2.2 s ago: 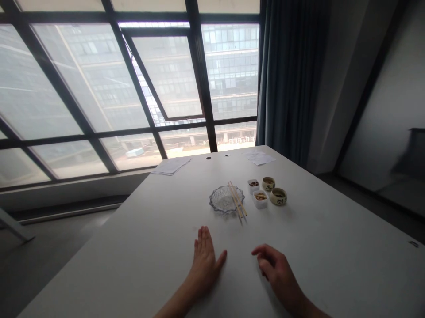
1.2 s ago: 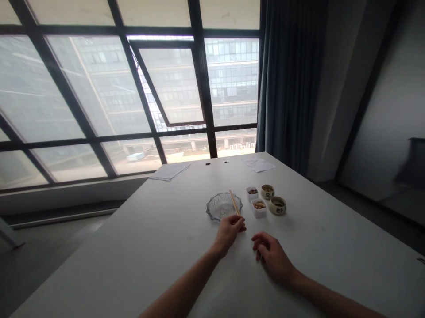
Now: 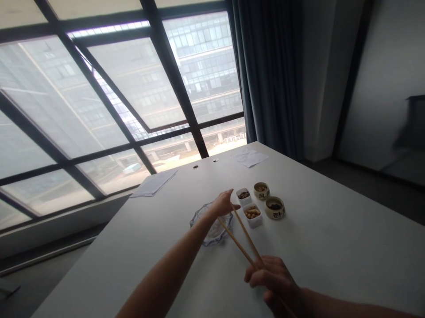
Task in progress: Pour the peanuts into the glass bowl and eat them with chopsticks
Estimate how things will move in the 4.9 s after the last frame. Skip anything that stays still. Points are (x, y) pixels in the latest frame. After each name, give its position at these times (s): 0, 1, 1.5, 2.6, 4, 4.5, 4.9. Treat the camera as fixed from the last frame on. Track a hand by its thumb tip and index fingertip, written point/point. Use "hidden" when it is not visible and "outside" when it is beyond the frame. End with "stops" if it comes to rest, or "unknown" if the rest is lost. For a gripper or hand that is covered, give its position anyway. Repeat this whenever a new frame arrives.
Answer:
pair of wooden chopsticks: (254, 258) (256, 266) (258, 266) (246, 295) (251, 287) (250, 292) (234, 284)
small clear plastic container: (244, 197) (208, 221) (209, 207) hidden (244, 194) stops
small clear plastic container: (252, 216) (252, 216) (252, 216) (252, 216) (205, 208) (250, 205) (256, 210)
left hand: (239, 203)/(235, 192) (200, 219)/(214, 217) (203, 213)/(212, 201) unknown
right hand: (269, 301)/(251, 297) (266, 301)/(249, 290) (267, 304)/(248, 294) outside/(245, 314) (261, 305)/(247, 305) (256, 316)/(243, 306) outside/(241, 313)

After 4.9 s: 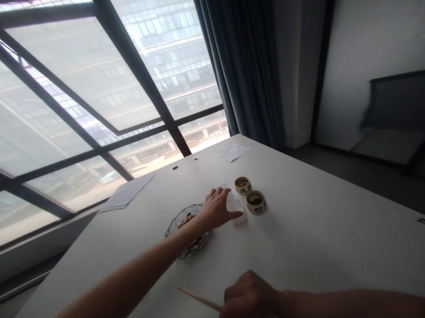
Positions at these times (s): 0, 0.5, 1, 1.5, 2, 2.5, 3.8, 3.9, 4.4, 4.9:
pair of wooden chopsticks: (211, 304) (213, 301) (214, 292) (225, 261) (205, 248) (218, 255) (216, 255) (219, 253) (216, 264) (218, 273)
olive ceramic cup with black characters: (256, 202) (257, 202) (201, 197) (174, 236) (177, 232) (178, 221) (188, 228) (185, 225) (174, 227) (171, 224)
left hand: (243, 214)/(233, 192) (265, 215)/(254, 196) (208, 211)/(204, 185) (175, 244)/(180, 220) (168, 239)/(188, 217) (167, 225)/(188, 213) (184, 236)/(191, 214) (183, 234)/(189, 213) (168, 231)/(179, 215) (175, 229)/(173, 212)
right hand: outside outside outside/(230, 313) (228, 260)/(215, 270) (197, 243)/(193, 256) (215, 251)/(207, 264) (205, 262)/(197, 260) (209, 255)/(200, 256) (210, 274)/(199, 266) (214, 276)/(203, 275)

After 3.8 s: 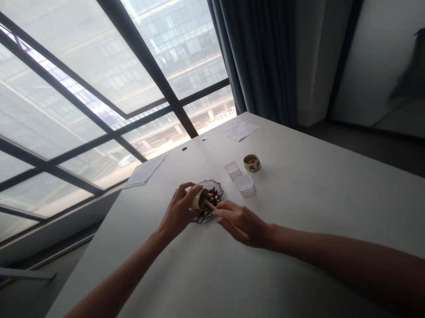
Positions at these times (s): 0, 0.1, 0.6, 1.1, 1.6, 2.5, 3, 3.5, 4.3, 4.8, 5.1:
pair of wooden chopsticks: (226, 219) (230, 218) (227, 226) (229, 233) (223, 236) (222, 238) (224, 236) (226, 237) (224, 237) (227, 240) (227, 239)
olive ceramic cup with black characters: (200, 199) (197, 197) (188, 198) (185, 196) (232, 173) (265, 177) stops
olive ceramic cup with black characters: (252, 163) (252, 163) (252, 163) (252, 163) (252, 163) (252, 163) (252, 163) (252, 163) (215, 148) (187, 191) (191, 191)
left hand: (197, 206)/(202, 188) (196, 205)/(200, 187) (183, 201)/(191, 188) (189, 199)/(186, 185) (240, 184)/(231, 162) (260, 176)/(254, 163) (245, 191)/(240, 181) (248, 167)/(246, 153) (222, 156)/(215, 143) (183, 194)/(195, 188) (184, 192)/(201, 187)
right hand: (218, 224)/(211, 223) (221, 219)/(213, 220) (222, 233)/(212, 227) (226, 235)/(216, 234) (222, 243)/(216, 241) (218, 248)/(219, 245) (220, 245)/(218, 241) (223, 244)/(218, 242) (220, 246)/(219, 242) (224, 245)/(218, 244) (224, 245)/(218, 244)

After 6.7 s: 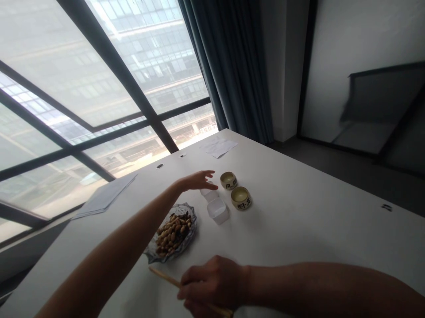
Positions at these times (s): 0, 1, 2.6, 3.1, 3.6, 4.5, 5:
pair of wooden chopsticks: (189, 290) (189, 277) (265, 185) (261, 168) (249, 169) (243, 146) (259, 157)
small clear plastic container: (209, 194) (209, 194) (209, 194) (209, 194) (212, 198) (213, 216) (213, 216)
small clear plastic container: (218, 210) (218, 210) (225, 224) (228, 242) stops
olive ceramic cup with black characters: (241, 198) (241, 198) (247, 204) (253, 220) stops
olive ceramic cup with black characters: (228, 181) (228, 181) (228, 181) (228, 181) (230, 186) (234, 200) (234, 200)
scalloped glass bowl: (172, 233) (173, 234) (172, 276) stops
left hand: (218, 188)/(218, 174) (156, 240)/(153, 230) (229, 232)/(225, 216) (219, 204)/(211, 188) (216, 195)/(214, 190) (193, 195)/(191, 190) unknown
right hand: (181, 311)/(180, 298) (190, 309)/(180, 288) (251, 215)/(242, 199) (240, 193)/(237, 176) (235, 193)/(229, 180) (228, 140)/(232, 156) (294, 113)/(250, 146)

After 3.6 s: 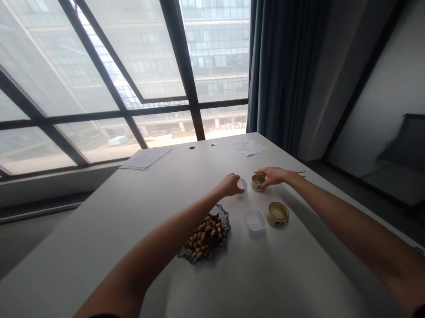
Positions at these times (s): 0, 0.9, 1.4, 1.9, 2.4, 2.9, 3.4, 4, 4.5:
pair of wooden chopsticks: (280, 173) (293, 150) (326, 159) (376, 203) (281, 236) (229, 258) (235, 258) (246, 247) (244, 241)
small clear plastic container: (242, 186) (244, 200) stops
olive ceramic cup with black characters: (258, 182) (262, 194) stops
left hand: (244, 186)/(242, 181) (231, 178)/(228, 173) unknown
right hand: (261, 190)/(257, 177) (286, 141)/(275, 156) (380, 133)/(316, 150) outside/(362, 191) (294, 222)/(275, 226) (250, 244)/(235, 254) (260, 241)/(243, 254) (259, 236)/(244, 240) (252, 235)/(245, 234)

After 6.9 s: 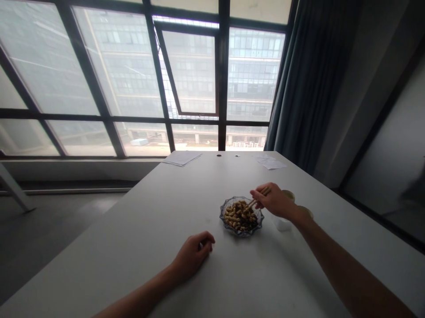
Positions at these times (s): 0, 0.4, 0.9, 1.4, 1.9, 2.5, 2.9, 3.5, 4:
pair of wooden chopsticks: (256, 200) (251, 199) (255, 201) (255, 201) (250, 203) (286, 216) (295, 218) (284, 223) (290, 223)
left hand: (210, 245)/(213, 246) (209, 246)/(213, 247) (209, 247)/(213, 247) (210, 246)/(214, 247) (210, 246)/(213, 247) (217, 266)/(230, 260) (260, 295)/(275, 278) (263, 293)/(276, 279) (264, 292)/(276, 279)
right hand: (248, 192)/(253, 204) (239, 195)/(248, 207) (241, 196)/(248, 207) (241, 196)/(246, 205) (237, 201)/(243, 213) (293, 205)/(284, 212) (304, 209)/(291, 216) (285, 216)/(278, 222) (293, 213)/(284, 218)

